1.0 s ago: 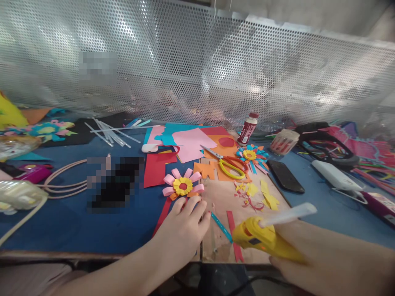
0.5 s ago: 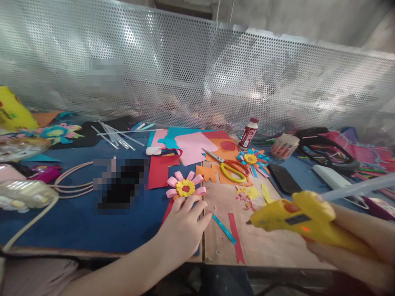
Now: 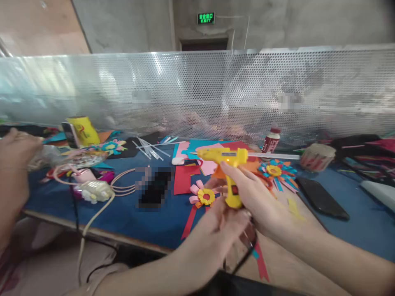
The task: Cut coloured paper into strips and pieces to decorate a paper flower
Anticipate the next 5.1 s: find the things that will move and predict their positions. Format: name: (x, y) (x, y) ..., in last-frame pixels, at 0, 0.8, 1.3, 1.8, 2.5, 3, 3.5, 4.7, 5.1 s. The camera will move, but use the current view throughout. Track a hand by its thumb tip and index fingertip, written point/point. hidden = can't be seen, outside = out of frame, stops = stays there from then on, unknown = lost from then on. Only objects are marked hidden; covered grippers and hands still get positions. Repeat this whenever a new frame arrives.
yellow hot glue gun: (227, 163) hidden hidden hidden (132, 159) stops
narrow blue paper strip: (254, 251) (254, 251) (248, 240) (241, 227) (273, 221) (268, 218) (265, 216) (271, 211) (275, 226)
right hand: (223, 162)/(215, 174) (244, 218)/(240, 222) (243, 222)/(238, 224) (254, 210)/(244, 214) (298, 227)/(295, 230) unknown

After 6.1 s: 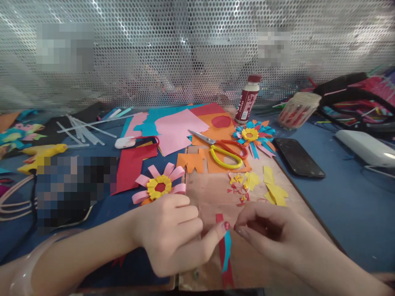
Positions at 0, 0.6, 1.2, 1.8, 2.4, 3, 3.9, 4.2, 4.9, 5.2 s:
narrow blue paper strip: (227, 251) (229, 252) (228, 263) (225, 279) (218, 256) (218, 256) (217, 254) (218, 253) (222, 256) (222, 255)
red paper strip with notched end: (223, 253) (223, 253) (222, 242) (217, 237) (210, 252) (211, 252) (213, 253) (213, 252) (219, 256) (219, 253)
left hand: (208, 224)/(211, 229) (215, 235)/(218, 239) unknown
right hand: (238, 229)/(234, 234) (249, 243)/(236, 242) (229, 224)/(227, 222) (219, 227)/(211, 215) (208, 222)/(204, 209) (210, 224)/(207, 213) (212, 225)/(209, 217) (212, 223)/(208, 218) (215, 223)/(209, 221) (216, 221)/(209, 218)

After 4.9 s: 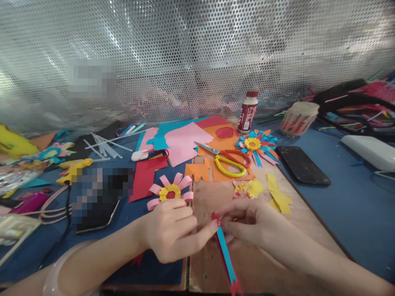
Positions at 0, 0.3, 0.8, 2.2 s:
narrow blue paper strip: (226, 255) (226, 253) (227, 254) (220, 240)
red paper strip with notched end: (225, 257) (224, 253) (225, 256) (219, 244)
left hand: (203, 228)/(217, 225) (202, 232)/(218, 225) (197, 231)/(217, 222) (219, 214)/(212, 219)

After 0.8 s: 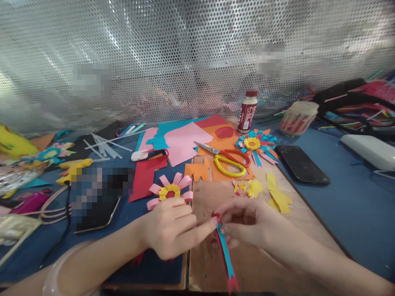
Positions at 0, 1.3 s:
narrow blue paper strip: (226, 253) (220, 240)
red paper strip with notched end: (224, 255) (219, 243)
left hand: (197, 230)/(217, 221) (219, 213)/(212, 218)
right hand: (220, 230)/(215, 220) (226, 223)/(217, 221)

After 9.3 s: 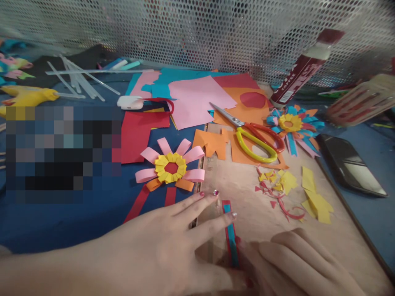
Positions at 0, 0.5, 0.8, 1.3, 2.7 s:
left hand: (210, 292)/(245, 284) (210, 290)/(253, 284) outside/(239, 236) (213, 255)/(237, 233) (210, 257)/(237, 242)

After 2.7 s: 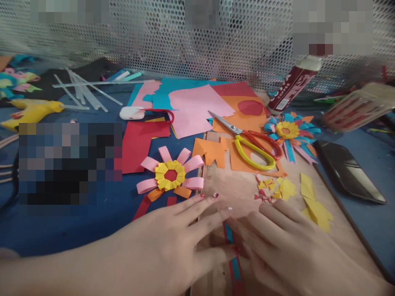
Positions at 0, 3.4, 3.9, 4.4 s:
narrow blue paper strip: (232, 249) hidden hidden (157, 204)
red paper strip with notched end: (234, 257) hidden hidden (150, 213)
left hand: (211, 269)/(238, 253) (153, 143)/(170, 133) (154, 138)/(169, 135) (156, 149)/(172, 147)

